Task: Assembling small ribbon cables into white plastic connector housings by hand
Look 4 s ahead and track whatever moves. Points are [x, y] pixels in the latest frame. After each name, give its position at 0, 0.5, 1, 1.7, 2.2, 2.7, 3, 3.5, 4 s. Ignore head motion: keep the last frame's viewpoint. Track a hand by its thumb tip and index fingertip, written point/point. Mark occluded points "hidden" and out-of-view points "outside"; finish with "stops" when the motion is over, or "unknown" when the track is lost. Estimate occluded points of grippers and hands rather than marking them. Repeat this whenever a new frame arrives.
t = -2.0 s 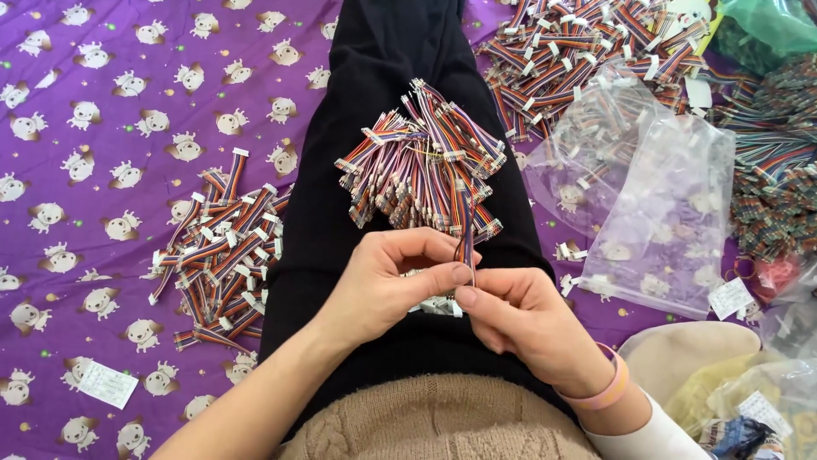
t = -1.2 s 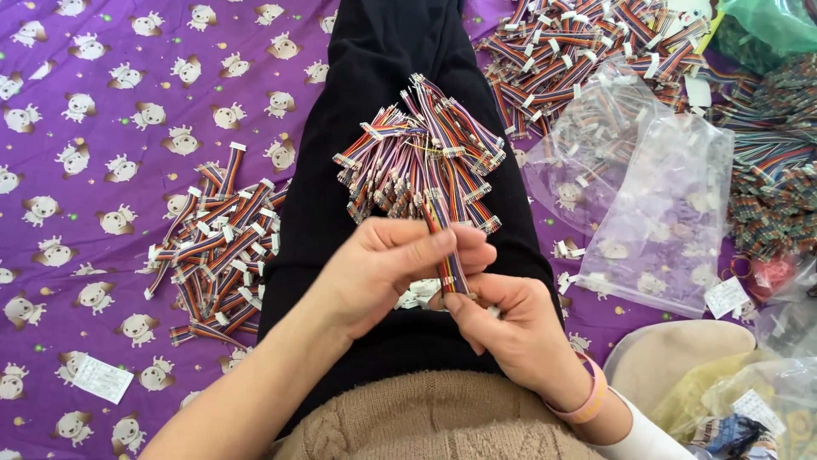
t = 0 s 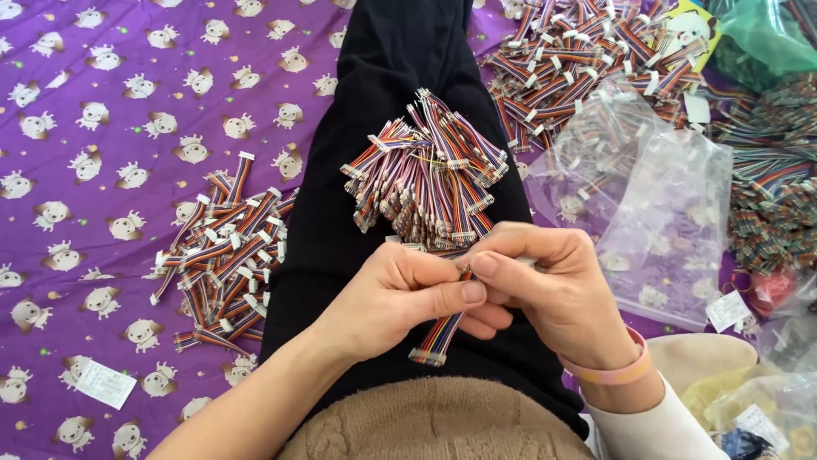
rainbow ribbon cable: [447, 321] [435, 325] [431, 281] [445, 288] [450, 295] [391, 317] [389, 319] [390, 316] [434, 301]
handful of white connector housings: hidden [519, 265] [498, 289] [486, 331] [489, 332] [505, 310] [505, 306] [505, 307] [504, 297]
left hand: [474, 293]/[495, 299] [468, 291]/[486, 300] [431, 289]/[443, 297] [441, 300]/[456, 295] [440, 306]/[453, 308] [426, 311]/[434, 321] [425, 312]/[429, 327] [427, 310]/[431, 321] [426, 313]/[423, 331]
right hand: [485, 261]/[470, 269] [475, 261]/[464, 264] [503, 262]/[477, 255] [457, 280]/[447, 271] [464, 282]/[440, 272] [469, 305]/[452, 291] [473, 307]/[457, 288] [475, 308]/[458, 291] [468, 306]/[454, 292]

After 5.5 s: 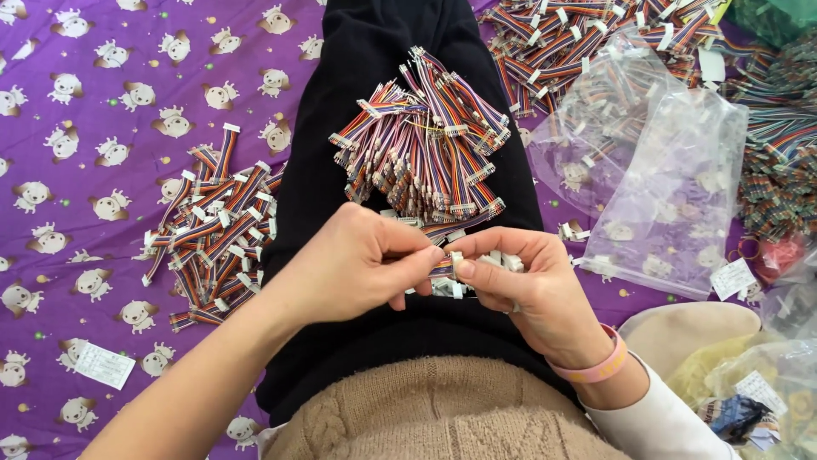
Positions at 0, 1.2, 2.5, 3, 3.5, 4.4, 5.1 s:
rainbow ribbon cable: hidden hidden [440, 232] [425, 208] [419, 254] [432, 252] [427, 297]
handful of white connector housings: [507, 264] [502, 261] [489, 212] [502, 266] [497, 272] [489, 282] [502, 272]
left hand: [428, 259]/[426, 290] [432, 256]/[421, 259] [330, 230]/[329, 212] [455, 230]/[474, 239] [427, 225]/[457, 224] [427, 261]/[441, 272] [439, 298]/[458, 298]
right hand: [464, 274]/[453, 256] [464, 264]/[455, 246] [447, 218]/[471, 218] [448, 265]/[449, 261] [480, 282]/[446, 264] [475, 244]/[427, 222] [469, 277]/[454, 268]

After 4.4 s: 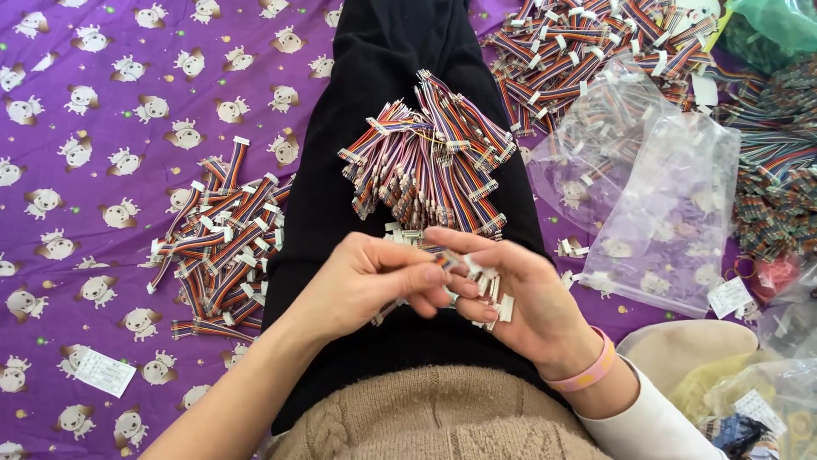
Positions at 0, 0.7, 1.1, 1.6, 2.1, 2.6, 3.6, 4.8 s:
rainbow ribbon cable: [437, 266] [432, 310] [401, 309] [398, 310] [439, 295] [394, 307] [441, 286] [441, 274]
handful of white connector housings: [492, 296] [504, 287] [519, 291] [519, 295] [520, 294] [521, 293] [513, 282] [499, 288]
left hand: [432, 274]/[445, 286] [443, 310]/[461, 311] [432, 307]/[441, 317] [431, 306]/[438, 318] [432, 307]/[436, 321] [429, 300]/[436, 313] [434, 304]/[432, 320] [429, 282]/[418, 297]
right hand: [478, 259]/[432, 237] [472, 291]/[457, 283] [482, 296]/[462, 284] [479, 294]/[462, 284] [481, 287]/[464, 274] [483, 291]/[466, 278] [471, 289]/[460, 276] [458, 286]/[450, 273]

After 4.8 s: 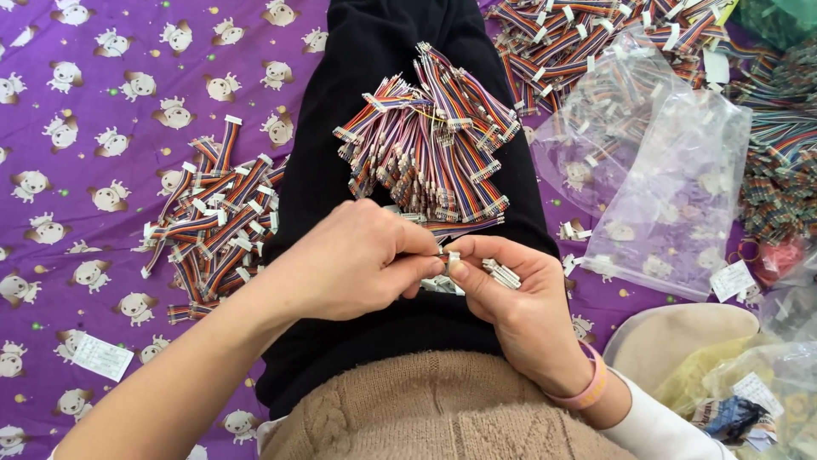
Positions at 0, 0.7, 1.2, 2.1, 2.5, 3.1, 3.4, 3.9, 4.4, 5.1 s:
rainbow ribbon cable: [442, 259] [393, 237] hidden hidden hidden hidden hidden hidden hidden hidden
rainbow ribbon cable: hidden hidden [466, 163] [425, 209] [431, 219] [419, 302] [425, 233] [434, 268] [345, 227] [370, 272]
handful of white connector housings: [502, 273] hidden hidden hidden hidden hidden [477, 259] [482, 291] [480, 276] [478, 258]
left hand: [429, 268]/[417, 283] [389, 249]/[395, 247] [346, 220]/[347, 206] [453, 260]/[479, 240] [441, 223]/[473, 234] [461, 264]/[471, 282] [419, 244]/[436, 239] [435, 281]/[446, 286] [352, 199]/[373, 208] [397, 252]/[411, 257]
right hand: [459, 272]/[450, 258] [474, 249]/[460, 239] [486, 173]/[492, 171] [463, 265]/[448, 285] [450, 282]/[433, 284] [472, 235]/[457, 242] [487, 229]/[449, 214] [455, 241]/[426, 239] [415, 270]/[405, 253] [468, 201]/[438, 216]

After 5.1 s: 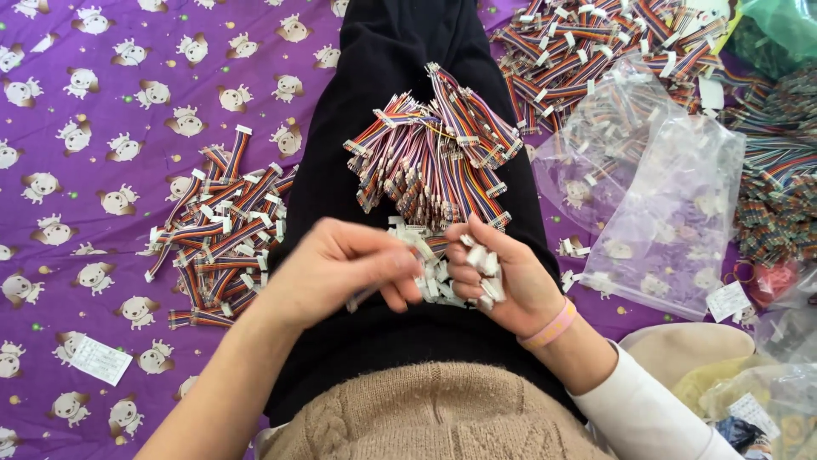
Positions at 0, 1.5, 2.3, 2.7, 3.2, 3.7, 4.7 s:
rainbow ribbon cable: [380, 281] [387, 303] [430, 285] [434, 288] [437, 286] [438, 281] [444, 273]
handful of white connector housings: [483, 271] [501, 294] [503, 286] [503, 286] [506, 306] [498, 282] [499, 286]
left hand: [408, 262]/[420, 267] [426, 297]/[438, 304] [422, 296]/[434, 303] [422, 304]/[434, 315] [423, 297]/[436, 311] [427, 287]/[433, 307] [434, 283]/[408, 295]
right hand: [474, 216]/[445, 229] [466, 291]/[453, 269] [465, 286]/[452, 267] [464, 291]/[454, 277] stops

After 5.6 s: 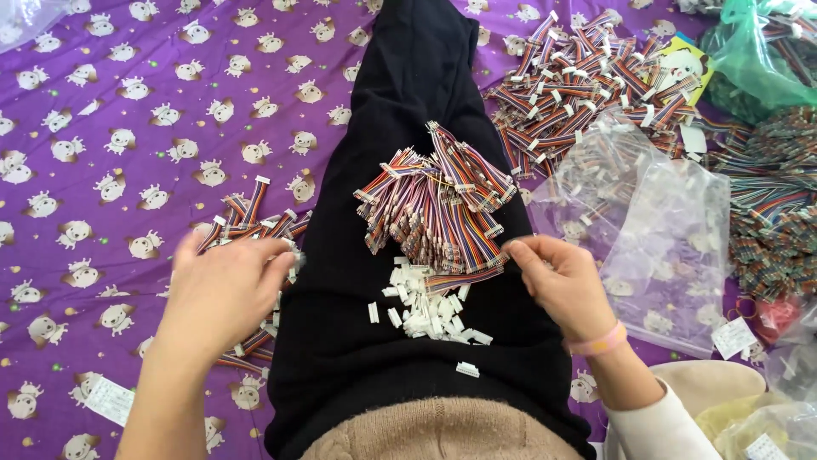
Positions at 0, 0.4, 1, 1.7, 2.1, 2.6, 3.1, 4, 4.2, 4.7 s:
rainbow ribbon cable: [483, 234] [474, 249] [429, 258] [451, 273] [448, 311] [421, 318] [397, 322] [399, 319] [440, 308] [444, 295]
handful of white connector housings: hidden hidden [501, 319] [505, 316] [499, 319] [489, 339] [504, 313] [504, 311] [508, 312] [499, 302]
left hand: [285, 255]/[282, 265] [411, 296]/[417, 310] [453, 291]/[473, 289] [451, 288]/[462, 288] [447, 325]/[454, 333] [438, 308]/[446, 320] [431, 317]/[434, 330] [429, 318]/[429, 332] [434, 318]/[434, 332] [430, 299]/[419, 320]
right hand: [516, 250]/[505, 257] [499, 274]/[500, 278] [466, 310]/[458, 326] [490, 255]/[466, 261] [480, 283]/[461, 274] [460, 310]/[441, 291] [470, 310]/[451, 291] [472, 309]/[456, 297] [475, 308]/[460, 295] [460, 305]/[452, 290]

